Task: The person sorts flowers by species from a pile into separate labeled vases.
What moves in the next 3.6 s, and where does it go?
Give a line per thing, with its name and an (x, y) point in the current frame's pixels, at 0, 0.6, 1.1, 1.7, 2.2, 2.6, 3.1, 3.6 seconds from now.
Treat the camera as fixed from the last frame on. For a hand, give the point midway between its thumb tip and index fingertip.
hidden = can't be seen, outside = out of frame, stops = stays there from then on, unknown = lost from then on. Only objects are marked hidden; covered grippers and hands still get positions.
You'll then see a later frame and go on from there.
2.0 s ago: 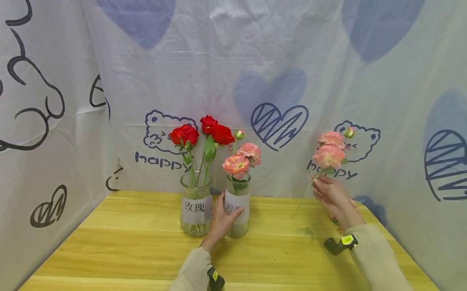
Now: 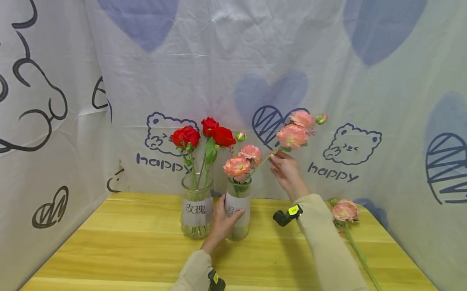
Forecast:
pink flower stem with two blooms and a pink bud: (291, 137) (273, 141) (274, 148) (269, 160) stops
right hand: (268, 152) (257, 155) (256, 161) (252, 183) (274, 188) (300, 188) (328, 199) (344, 222)

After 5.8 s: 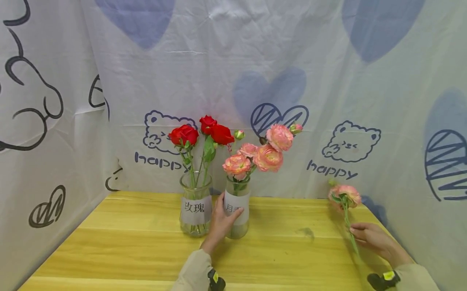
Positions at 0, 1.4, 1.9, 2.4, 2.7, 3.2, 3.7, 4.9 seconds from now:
pink flower stem with two blooms and a green bud: (346, 207) (355, 177) (353, 152) (340, 133) (332, 131) (322, 123) (290, 108) hidden
right hand: (342, 224) (329, 187) (324, 164) (309, 148) (301, 146) (293, 142) (270, 136) unknown

